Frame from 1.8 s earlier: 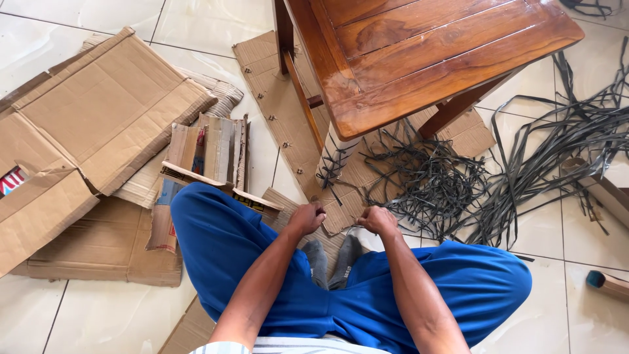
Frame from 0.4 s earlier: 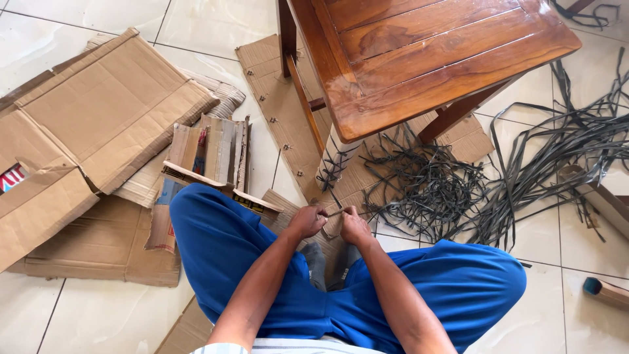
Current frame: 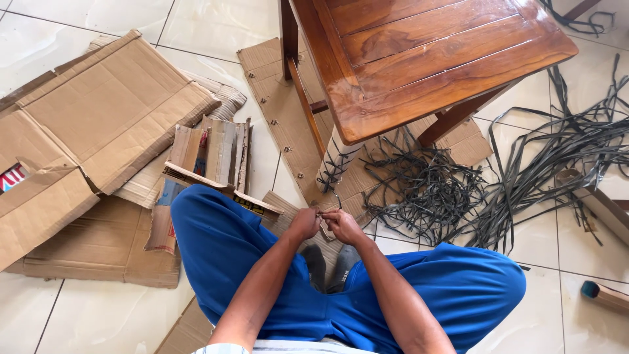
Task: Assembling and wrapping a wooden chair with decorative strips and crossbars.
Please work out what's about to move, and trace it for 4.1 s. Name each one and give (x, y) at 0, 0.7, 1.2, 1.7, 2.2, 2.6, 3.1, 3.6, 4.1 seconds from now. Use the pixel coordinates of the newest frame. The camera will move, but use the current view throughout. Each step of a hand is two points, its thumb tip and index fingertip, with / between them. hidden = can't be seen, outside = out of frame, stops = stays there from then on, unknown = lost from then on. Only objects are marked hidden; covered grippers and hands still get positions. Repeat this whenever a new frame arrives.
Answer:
short black tying strip: (321, 215) (328, 214) (329, 214) (350, 223) (372, 199) (337, 194) (362, 187) (360, 188) (355, 195)
left hand: (319, 219)/(321, 215) (317, 211)/(317, 210) (314, 209)/(314, 208) (316, 209)/(317, 203) (330, 205)/(323, 177) (334, 205)/(331, 187) (351, 205)/(351, 181) (335, 190)/(335, 180) (342, 191)/(348, 181)
right hand: (327, 222)/(321, 220) (336, 219)/(338, 220) (341, 216)/(344, 217) (362, 227)/(373, 217) (368, 197)/(374, 188) (345, 186)/(346, 173) (374, 180)/(373, 173) (390, 189)/(394, 185) (362, 193)/(361, 201)

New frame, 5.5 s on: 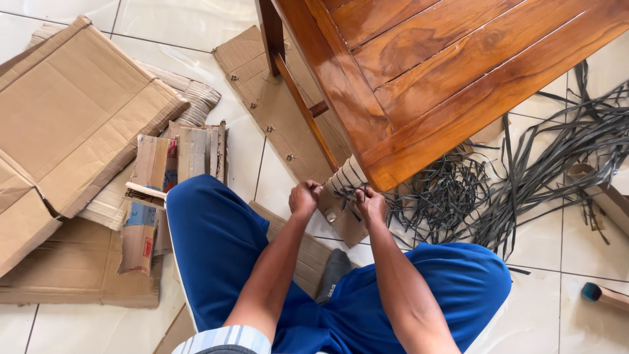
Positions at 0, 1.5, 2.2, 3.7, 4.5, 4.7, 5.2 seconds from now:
left hand: (319, 189)/(320, 188) (336, 198)/(334, 198) (333, 203)/(331, 202) (326, 185)/(334, 191) (335, 202)/(334, 194) (330, 202)/(332, 197) (321, 194)/(323, 193)
right hand: (367, 193)/(364, 188) (331, 208)/(331, 207) (338, 198)/(339, 196) (340, 201)/(339, 200) (338, 203)/(335, 198) (340, 205)/(336, 201) (352, 198)/(354, 195)

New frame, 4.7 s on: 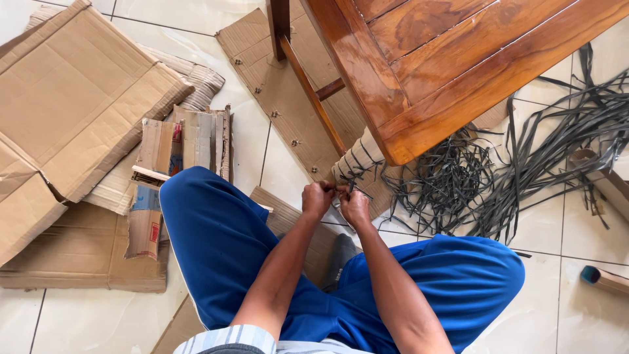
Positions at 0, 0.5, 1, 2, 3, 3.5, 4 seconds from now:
left hand: (332, 192)/(334, 187) (323, 184)/(325, 183) (323, 182)/(324, 183) (330, 189)/(332, 187) (334, 182)/(332, 181) stops
right hand: (342, 196)/(338, 191) (354, 188)/(357, 185) (359, 187)/(361, 186) (341, 190)/(337, 182) (340, 186)/(339, 187) (337, 183)/(339, 182) (336, 188)/(336, 182)

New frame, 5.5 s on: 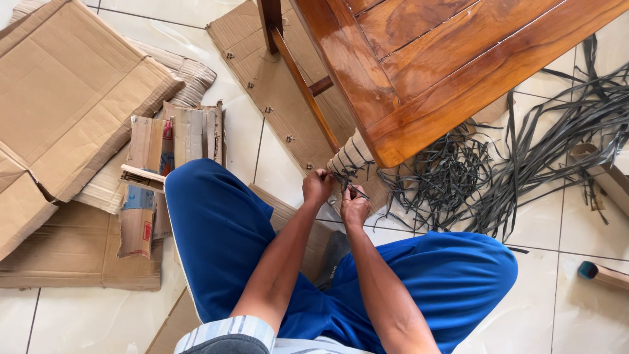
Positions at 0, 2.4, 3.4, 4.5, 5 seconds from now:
short black tying strip: (339, 180) (335, 203) stops
tangled bunch of black strips: (442, 174) (442, 174) (442, 174) (436, 197) (439, 238)
left hand: (331, 178)/(332, 177) outside (335, 244)/(341, 241) (329, 240)/(334, 232) (335, 248)/(339, 241)
right hand: (347, 189)/(348, 188) (340, 203)/(338, 205) (391, 183)/(393, 182) (383, 191)/(385, 171) (415, 238)/(433, 228)

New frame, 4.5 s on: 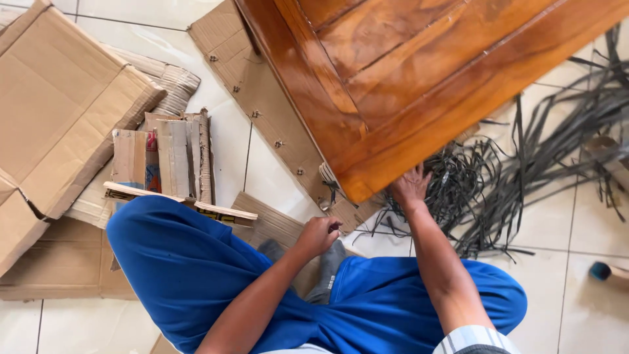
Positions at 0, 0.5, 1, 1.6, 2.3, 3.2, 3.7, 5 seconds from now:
wooden chair: (393, 64) (393, 64) (393, 64) (393, 64) (393, 64) (393, 64) (475, 56) (451, 25)
tangled bunch of black strips: (447, 185) (452, 227) (457, 223) (453, 225) (465, 225) (433, 336) stops
flat cardboard mat with knots: (285, 123) (285, 123) (285, 123) (285, 123) (285, 123) (285, 123) (285, 123) (349, 142)
left hand: (338, 233)/(342, 226) (344, 242)/(348, 234) (343, 241)/(344, 229) (336, 261)/(333, 241) (340, 245)/(337, 230) (322, 200)/(322, 186) (286, 119)/(277, 97) (331, 41)/(349, 53)
right hand: (392, 180)/(393, 160) (427, 227)/(445, 216) (426, 196)/(438, 203) (442, 137)/(457, 123) (403, 195)/(423, 189) (414, 182)/(425, 185) (447, 175)/(463, 156) (530, 110)/(519, 109)

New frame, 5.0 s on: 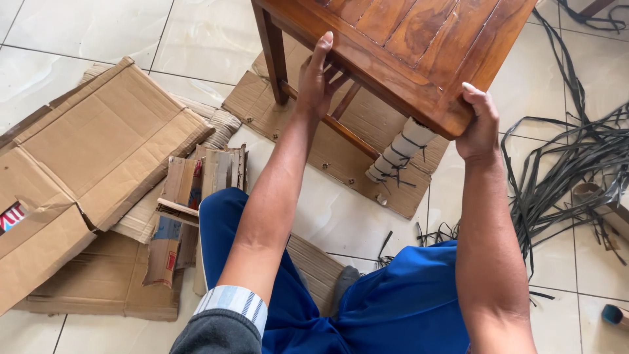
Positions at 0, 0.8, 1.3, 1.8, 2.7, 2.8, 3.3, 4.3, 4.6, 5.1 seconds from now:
wooden chair: (413, 44) (368, 56) (353, 47) stops
flat cardboard mat with knots: (344, 143) (330, 169) (289, 152) stops
long folded cardboard strip: (180, 213) (180, 213) (180, 213) (180, 213) (215, 208) (220, 198) (260, 188) (303, 172) (291, 167) (314, 148)
left hand: (325, 44)/(339, 58) (317, 115)/(316, 110) (267, 184)/(267, 186) (211, 205)/(213, 199) (217, 197)/(218, 192) (225, 196)/(225, 190) (247, 197)/(248, 190) (306, 196)/(307, 184) (317, 195)/(312, 185) (300, 185)/(299, 178)
right hand: (472, 93)/(465, 94) (482, 102)/(464, 97) (476, 136)/(470, 134) (245, 222)/(236, 214) (260, 175)/(262, 176) (275, 165)/(277, 169) (320, 157)/(322, 154) (309, 191)/(313, 180) (321, 191)/(317, 174) (332, 160)/(333, 148)

